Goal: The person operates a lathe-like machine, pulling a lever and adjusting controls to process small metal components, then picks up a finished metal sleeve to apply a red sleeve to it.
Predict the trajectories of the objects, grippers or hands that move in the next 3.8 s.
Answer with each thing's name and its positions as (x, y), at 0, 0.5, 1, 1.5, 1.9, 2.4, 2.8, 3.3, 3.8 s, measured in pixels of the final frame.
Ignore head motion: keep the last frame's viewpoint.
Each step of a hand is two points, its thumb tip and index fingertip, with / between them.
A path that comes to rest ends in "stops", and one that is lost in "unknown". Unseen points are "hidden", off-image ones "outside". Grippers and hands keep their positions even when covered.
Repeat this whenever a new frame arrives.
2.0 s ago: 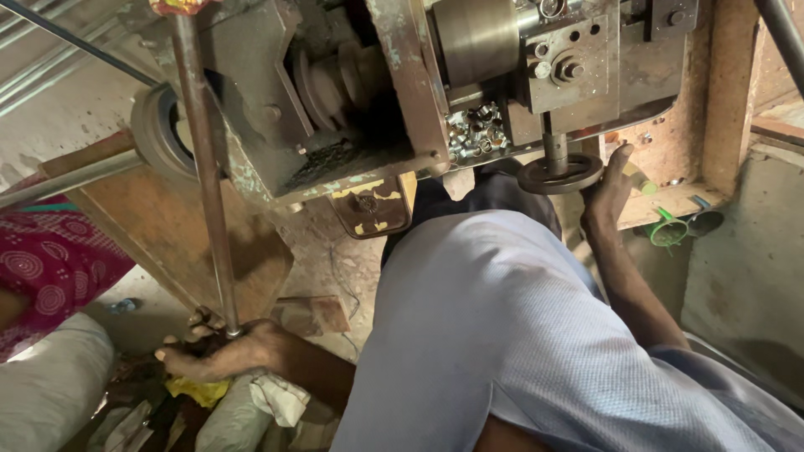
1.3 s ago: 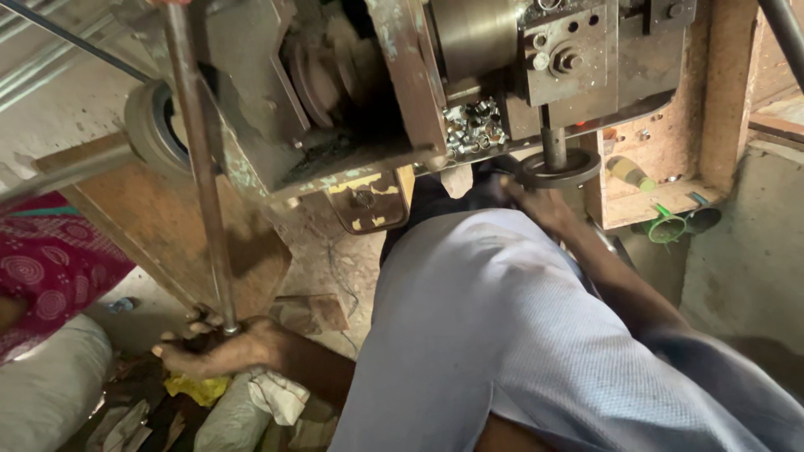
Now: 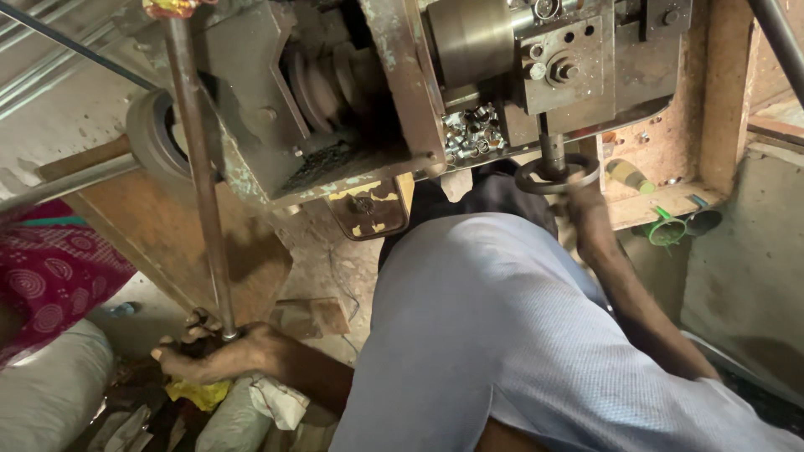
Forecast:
left hand: (154, 366)/(161, 339) (164, 356)/(170, 334) (161, 351)/(168, 331) (208, 340)/(165, 349) (162, 352)/(165, 335) (161, 358)/(159, 336) (158, 354)/(165, 338) (163, 354)/(166, 335) (165, 357)/(167, 335)
right hand: (570, 178)/(560, 183) (629, 149)/(576, 165) (529, 193)/(529, 205) (523, 184)/(527, 181) (544, 206)/(536, 209) (577, 175)/(557, 184) (631, 155)/(594, 189) (568, 178)/(561, 186) (525, 212)/(527, 208)

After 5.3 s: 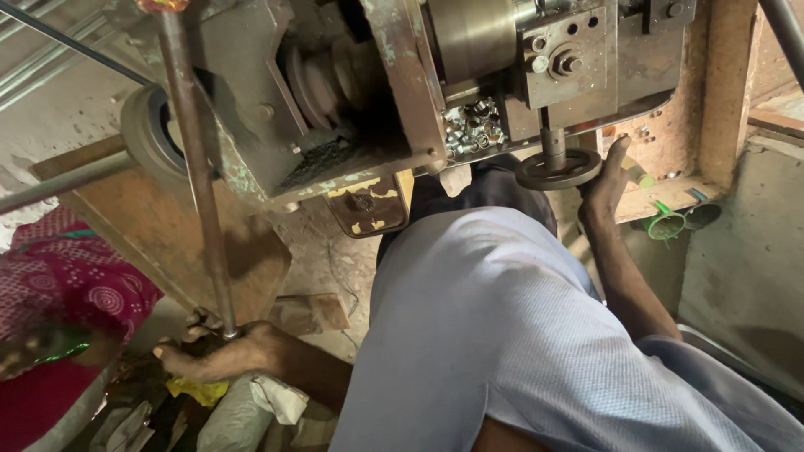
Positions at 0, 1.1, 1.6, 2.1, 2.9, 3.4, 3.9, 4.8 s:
left hand: (160, 356)/(168, 340) (257, 335)/(187, 348) (162, 372)/(146, 350) (158, 361)/(159, 344) (159, 360)/(163, 340) (254, 326)/(189, 348) (153, 367)/(158, 346) (156, 365)/(163, 345)
right hand: (629, 144)/(577, 156) (547, 171)/(546, 163) (555, 169)/(557, 164) (623, 145)/(577, 155) (515, 185)/(508, 183) (531, 174)/(530, 166) (581, 175)/(571, 171) (614, 145)/(575, 164)

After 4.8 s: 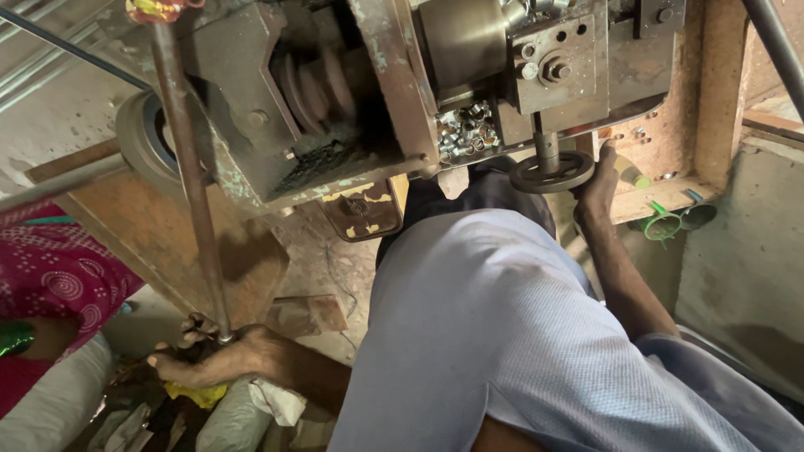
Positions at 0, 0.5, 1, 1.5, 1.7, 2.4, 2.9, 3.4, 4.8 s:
left hand: (153, 365)/(161, 344) (155, 364)/(159, 344) (200, 359)/(167, 352) (153, 363)/(156, 345) (157, 364)/(167, 348) (160, 364)/(163, 346) (157, 367)/(160, 345) (245, 342)/(161, 368) (150, 366)/(160, 343)
right hand: (613, 147)/(574, 167) (528, 180)/(532, 176) (542, 177)/(537, 172) (544, 173)/(542, 168) (549, 193)/(545, 192) (626, 150)/(572, 164) (566, 194)/(552, 193) (509, 190)/(524, 182) (558, 175)/(545, 180)

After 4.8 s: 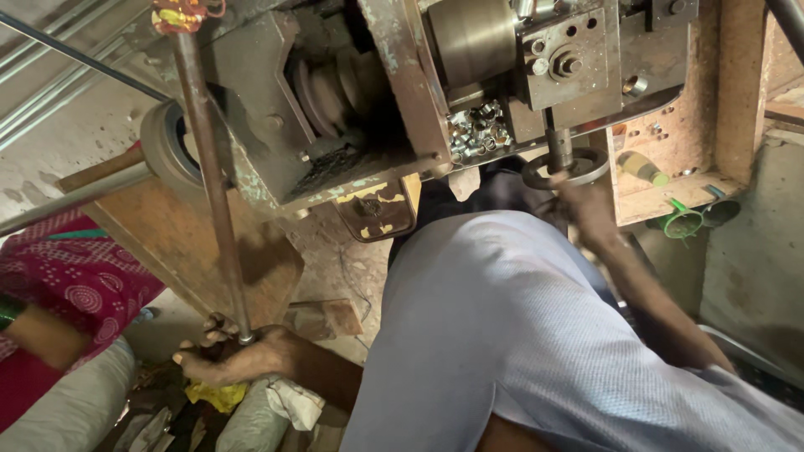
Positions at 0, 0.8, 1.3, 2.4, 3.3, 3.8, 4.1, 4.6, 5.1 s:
left hand: (167, 368)/(176, 346) (173, 373)/(179, 349) (171, 366)/(177, 347) (177, 360)/(189, 343) (171, 376)/(177, 347) (175, 363)/(191, 345) (175, 359)/(188, 342) (181, 357)/(193, 339) (268, 335)/(187, 350)
right hand: (563, 174)/(550, 179) (532, 172)/(534, 170) (542, 203)/(537, 200) (537, 194)/(542, 208) (527, 202)/(532, 198) (588, 167)/(566, 182) (633, 142)/(595, 178) (590, 158)/(558, 174) (537, 201)/(525, 200)

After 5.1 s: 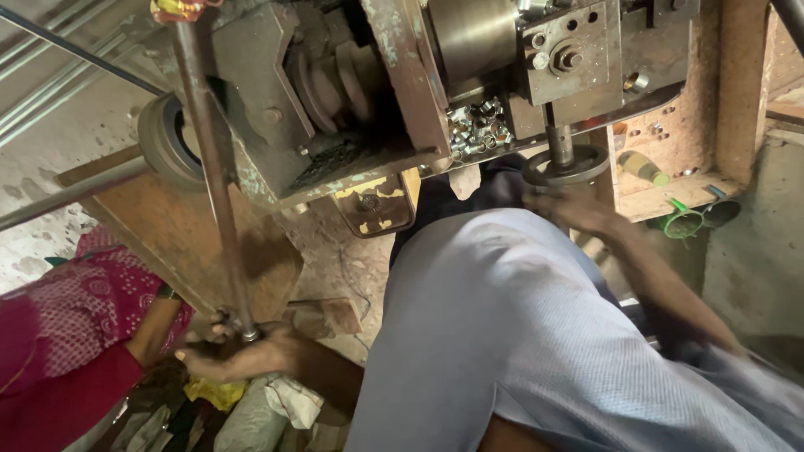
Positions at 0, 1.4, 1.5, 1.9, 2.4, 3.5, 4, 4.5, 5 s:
left hand: (273, 330)/(193, 344) (178, 357)/(188, 337) (180, 356)/(190, 337) (178, 357)/(187, 338) (186, 364)/(182, 347) (262, 340)/(197, 356) (218, 351)/(185, 344) (185, 360)/(186, 344) (214, 329)/(180, 359)
right hand: (546, 200)/(533, 199) (646, 138)/(592, 158) (646, 139)/(590, 156) (552, 192)/(545, 204) (533, 189)/(536, 179) (650, 148)/(616, 171) (662, 143)/(601, 146) (579, 174)/(584, 163) (552, 177)/(547, 170)

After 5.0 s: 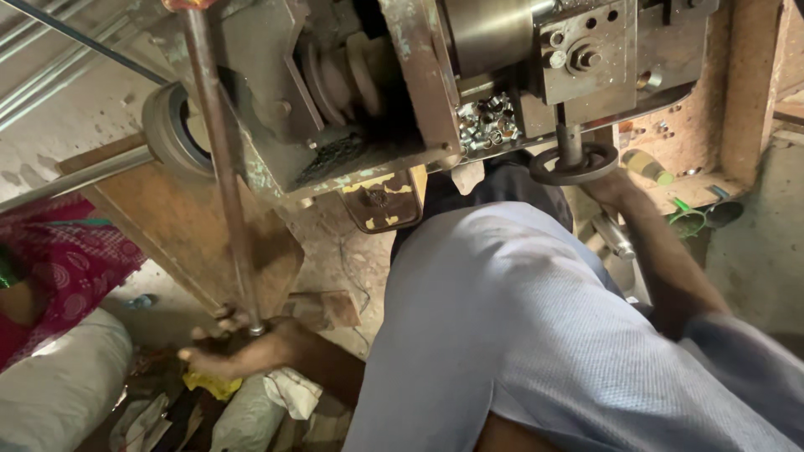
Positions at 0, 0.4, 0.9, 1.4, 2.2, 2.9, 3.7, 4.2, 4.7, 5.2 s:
left hand: (213, 320)/(179, 350) (167, 359)/(181, 339) (177, 355)/(186, 333) (177, 359)/(184, 334) (186, 356)/(186, 333) (173, 351)/(187, 330) (185, 354)/(185, 326) (176, 344)/(184, 325) (181, 351)/(181, 331) (174, 350)/(183, 331)
right hand: (552, 172)/(548, 166) (581, 161)/(578, 152) (648, 141)/(605, 150) (645, 132)/(589, 149) (553, 169)/(556, 162) (549, 191)/(548, 200) (641, 130)/(586, 146) (596, 172)/(588, 175) (535, 180)/(543, 176) (548, 192)/(546, 188)

